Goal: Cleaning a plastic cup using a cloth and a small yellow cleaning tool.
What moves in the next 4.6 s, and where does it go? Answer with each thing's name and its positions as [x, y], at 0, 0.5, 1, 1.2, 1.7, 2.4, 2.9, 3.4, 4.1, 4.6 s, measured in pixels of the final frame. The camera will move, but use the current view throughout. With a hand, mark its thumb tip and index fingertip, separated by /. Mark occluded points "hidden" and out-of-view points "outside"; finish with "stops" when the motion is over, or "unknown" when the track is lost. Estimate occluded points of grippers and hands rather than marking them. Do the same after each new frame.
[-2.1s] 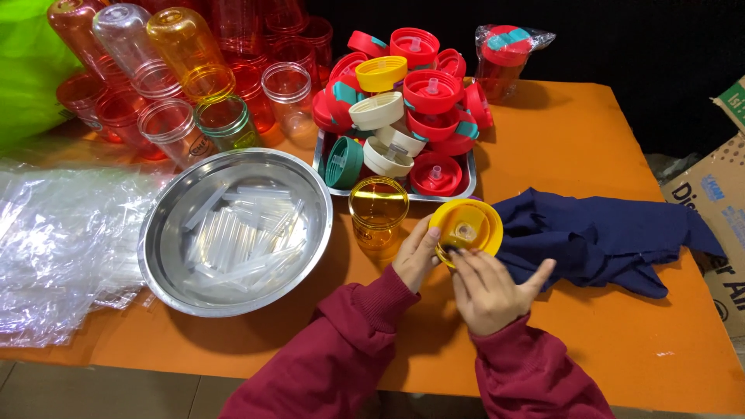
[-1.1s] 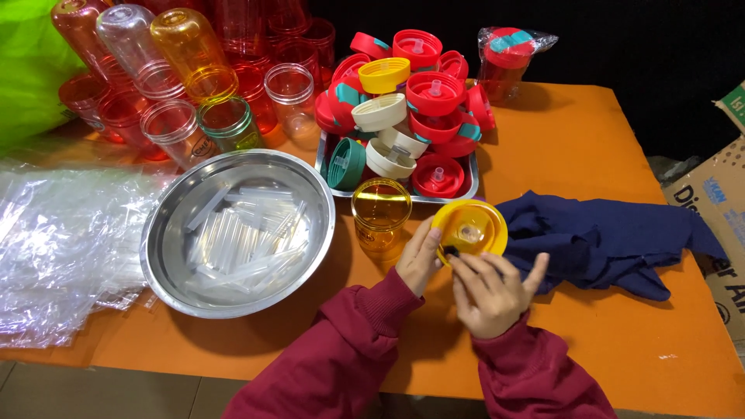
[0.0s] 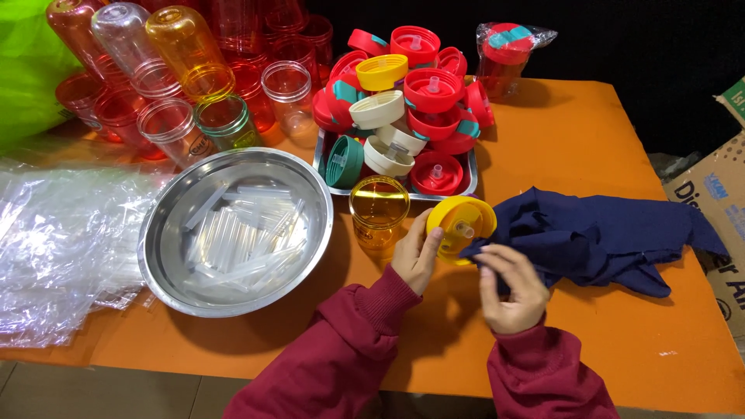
yellow plastic cup lid: [461, 228] [458, 222] [461, 229] [460, 228] [455, 225] [461, 226] [480, 232] [477, 227] [480, 233] [480, 234]
left hand: [435, 227]/[438, 207] [432, 224]/[435, 205] [437, 228]/[439, 211] [433, 225]/[437, 209] [432, 217]/[436, 202] [441, 224]/[443, 206] [456, 250]/[461, 224] [450, 248]/[457, 222] [456, 249]/[465, 229] [457, 245]/[467, 225]
right hand: [486, 265]/[476, 256] [449, 277]/[459, 253] [462, 263]/[469, 258] [447, 279]/[455, 261] [452, 269]/[462, 251] [473, 258]/[458, 256] [451, 270]/[458, 256] [450, 269]/[464, 261] [451, 271]/[459, 259] [447, 274]/[457, 258]

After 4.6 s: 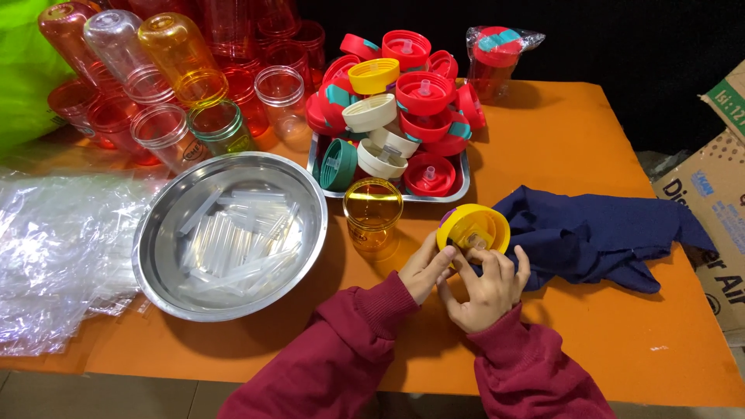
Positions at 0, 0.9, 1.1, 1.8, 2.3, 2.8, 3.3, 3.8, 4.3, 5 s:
yellow plastic cup lid: [474, 234] [469, 229] [461, 222] [459, 222] [458, 229] [466, 227] [462, 232] [465, 241] [461, 239] [457, 239]
left hand: [450, 245]/[460, 225] [444, 237]/[453, 223] [434, 228]/[443, 215] [436, 225]/[445, 209] [431, 225]/[442, 217] [457, 246]/[451, 213] [429, 227]/[442, 192] [454, 287]/[454, 207] [457, 280]/[451, 196] [463, 286]/[445, 189]
right hand: [441, 274]/[451, 258] [459, 262]/[465, 256] [479, 262]/[467, 254] [454, 274]/[466, 250] [439, 292]/[447, 254] [467, 265]/[458, 264] [462, 266]/[460, 270] [451, 278]/[445, 264] [459, 277]/[448, 273] [461, 274]/[463, 266]

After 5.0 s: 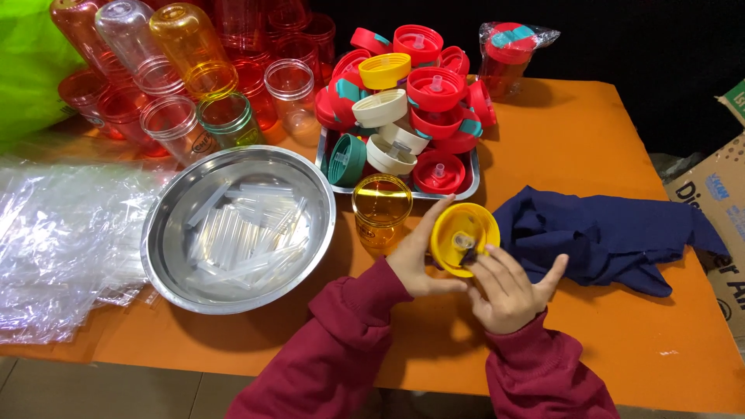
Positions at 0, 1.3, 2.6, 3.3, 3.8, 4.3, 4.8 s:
left hand: [471, 285]/[454, 186] [467, 280]/[465, 198] [468, 282]/[469, 204] [458, 264]/[448, 192] [456, 269]/[448, 199] stops
right hand: [468, 272]/[470, 265] [466, 273]/[458, 272] [464, 257]/[477, 245] [456, 239]/[459, 215] [449, 240]/[443, 235] [452, 241]/[448, 234] [453, 241]/[449, 234]

